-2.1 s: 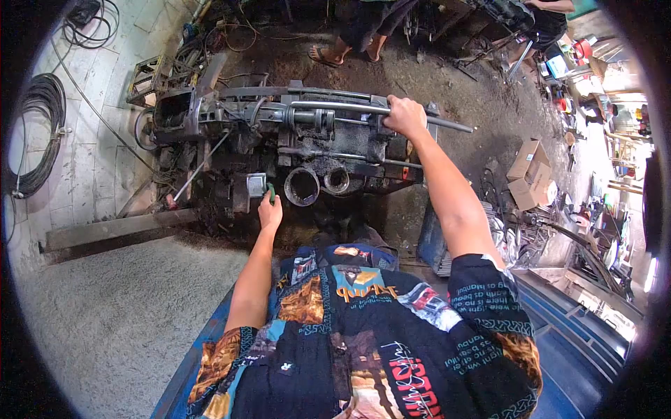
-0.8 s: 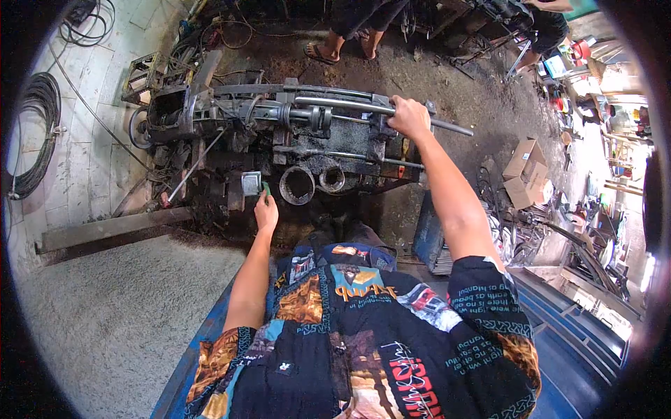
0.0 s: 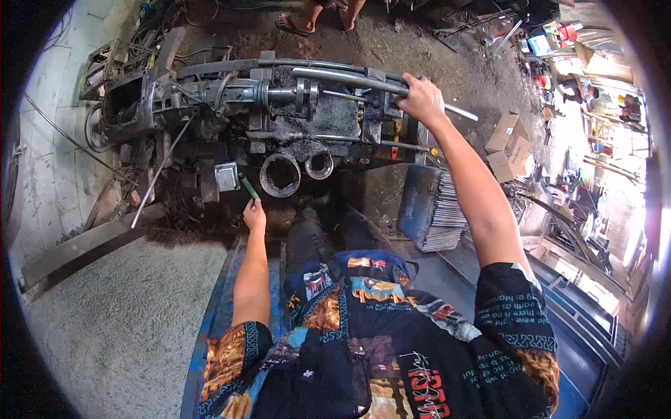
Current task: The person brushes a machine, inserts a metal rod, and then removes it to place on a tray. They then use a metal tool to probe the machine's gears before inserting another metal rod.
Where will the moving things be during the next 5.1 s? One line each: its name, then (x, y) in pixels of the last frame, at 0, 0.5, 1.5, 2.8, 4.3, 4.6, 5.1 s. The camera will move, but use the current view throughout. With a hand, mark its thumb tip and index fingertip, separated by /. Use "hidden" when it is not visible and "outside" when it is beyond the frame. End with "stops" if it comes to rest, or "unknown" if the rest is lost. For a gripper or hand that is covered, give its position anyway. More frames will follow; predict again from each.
long steel handle bar: (386, 86) (402, 91) (401, 98) (413, 98) (406, 92) stops
short metal rod: (362, 98) (362, 98) hidden hidden hidden hidden (406, 111)
left hand: (257, 199)/(253, 200) (268, 198)/(263, 189) (364, 82)/(349, 88) (300, 246)/(282, 227) (339, 215)/(317, 207) (346, 211)/(324, 203) (349, 204)/(327, 196)
right hand: (400, 98)/(404, 82) (431, 119)/(450, 91) (476, 96)/(478, 108) (356, 112)/(361, 123) (411, 114)/(406, 106) (414, 111)/(409, 106) (412, 110)/(405, 101)

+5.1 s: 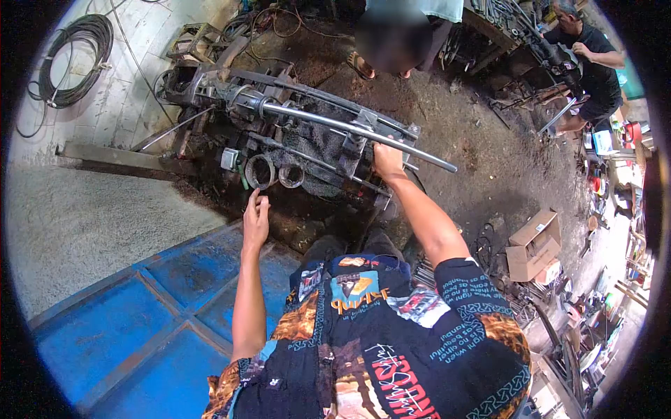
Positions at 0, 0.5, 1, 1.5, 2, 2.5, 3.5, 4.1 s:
short metal rod: (380, 153) (384, 198) (323, 181) (315, 172) (277, 147) (280, 154) (327, 138) (312, 135)
left hand: (264, 198)/(258, 189) (267, 181)/(266, 173) (232, 170)/(232, 159) (214, 177)/(219, 170) (196, 185)/(204, 179) (199, 179)/(208, 172) (180, 112)/(215, 85) (177, 116)/(208, 89)
right hand: (379, 151)/(376, 142) (394, 212)/(396, 205) (316, 179)/(324, 175) (316, 182)/(319, 178) (285, 154)/(281, 147) (283, 161)/(280, 154) (339, 148)/(343, 142) (316, 135)/(319, 140)

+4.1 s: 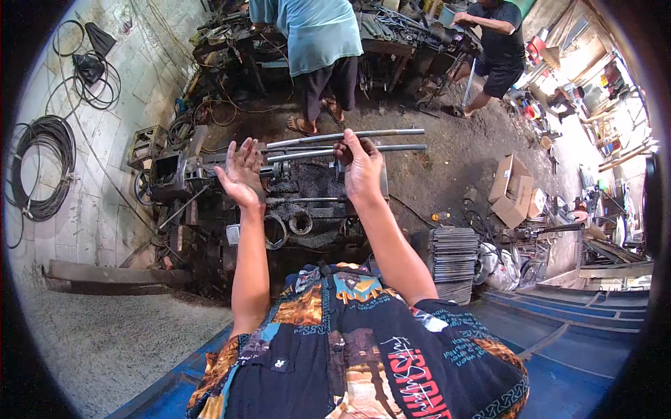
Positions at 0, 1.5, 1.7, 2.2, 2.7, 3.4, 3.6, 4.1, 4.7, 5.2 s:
short metal rod: (346, 135) (371, 129) (425, 143) (493, 243) (449, 271) (446, 265) (448, 263) (447, 271) stops
left hand: (212, 166)/(234, 140) (244, 141)/(266, 123) (307, 129)/(324, 119) (502, 201)/(499, 201) (481, 247)/(477, 248) (468, 253)/(464, 251) (466, 255)/(462, 253) (464, 269)/(462, 266) (462, 277)/(460, 273) (459, 275)/(457, 271)
right hand: (350, 133)/(351, 137) (378, 128)/(377, 129) (435, 142)/(432, 144) (504, 243)/(501, 246) (464, 269)/(462, 273) (455, 263)/(455, 264) (457, 264)/(457, 266) (452, 291)/(451, 293) (448, 298)/(449, 300) (449, 288)/(450, 292)

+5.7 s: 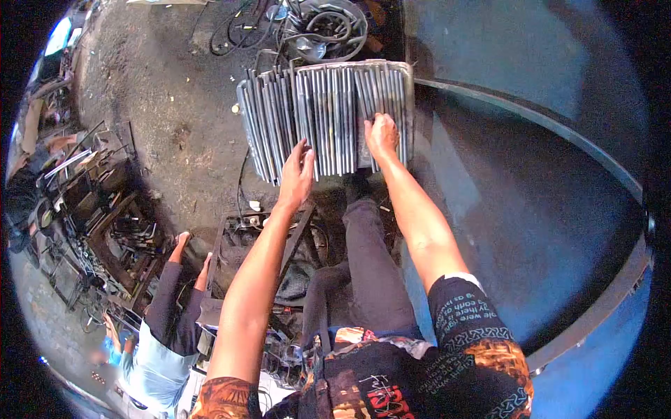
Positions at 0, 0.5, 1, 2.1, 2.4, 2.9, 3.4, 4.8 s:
short metal rod: (380, 117) (373, 117) (363, 127) outside outside outside outside (221, 366)
left hand: (311, 152)/(303, 140) (305, 161)/(296, 149) (280, 164)/(277, 150) outside outside outside outside (240, 398)/(235, 396)
right hand: (369, 123)/(376, 121) (364, 125)/(371, 114) (361, 134)/(361, 124) outside outside outside outside (217, 361)/(213, 358)

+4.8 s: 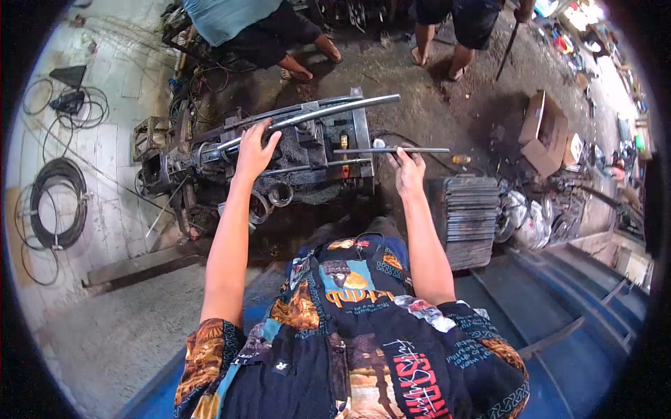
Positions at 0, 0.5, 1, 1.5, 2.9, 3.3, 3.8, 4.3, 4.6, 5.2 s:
long steel handle bar: (308, 116) (308, 116) (308, 116) (308, 116) (308, 116) (298, 119) (316, 126) (301, 123) (295, 123) (305, 118)
short metal rod: (391, 150) (374, 138) (372, 130) (334, 128) (312, 133) stops
left hand: (275, 131)/(267, 120) (277, 132)/(275, 121) (279, 131)/(276, 121) (271, 131)/(268, 122) (258, 139)/(256, 126) (228, 143)/(219, 128) (200, 168)/(194, 155) (202, 166)/(198, 153) (200, 173)/(194, 161) (260, 156)/(251, 162)
right hand: (400, 149)/(402, 144) (378, 136)/(381, 135) (374, 128)/(375, 127) (329, 127)/(332, 127) (314, 144)/(317, 141) (326, 149)/(332, 135) (282, 110)/(294, 104) (258, 192)/(263, 175) (253, 159)/(253, 143) (369, 51)/(357, 64)

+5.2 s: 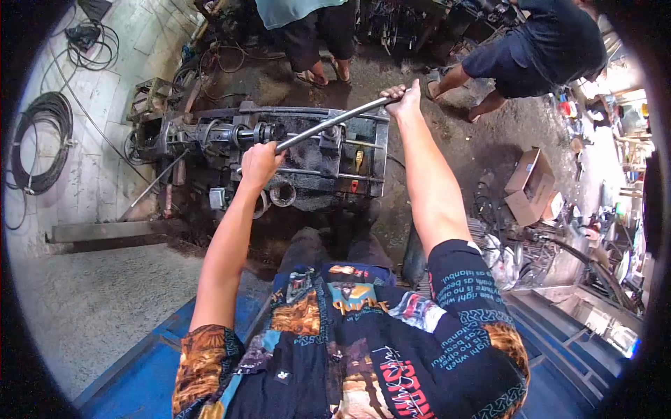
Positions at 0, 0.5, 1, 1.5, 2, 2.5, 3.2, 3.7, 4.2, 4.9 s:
long steel handle bar: (330, 124) (335, 122) (341, 121) (344, 122) (339, 129) (335, 125) stops
yellow and red brush: (358, 168) (358, 168) (358, 168) (358, 168) (358, 168) (358, 168) (355, 170) (341, 202) (282, 155) (313, 204)
left hand: (286, 150)/(274, 154) (279, 129)/(270, 130) (282, 112)/(274, 113) (286, 102)/(278, 103) (288, 108)/(279, 111) (261, 132)/(253, 106) (235, 202)/(228, 185) (247, 188)/(237, 171) (228, 173)/(220, 155) (230, 172)/(224, 153)
right hand: (416, 80)/(404, 89) (430, 116)/(417, 123) (426, 145)/(417, 151) (422, 164)/(410, 168) (426, 150)/(422, 157) (407, 179)/(397, 179) (346, 187)/(354, 190) (342, 210)/(340, 218) (282, 165)/(287, 169) (319, 210)/(321, 214)

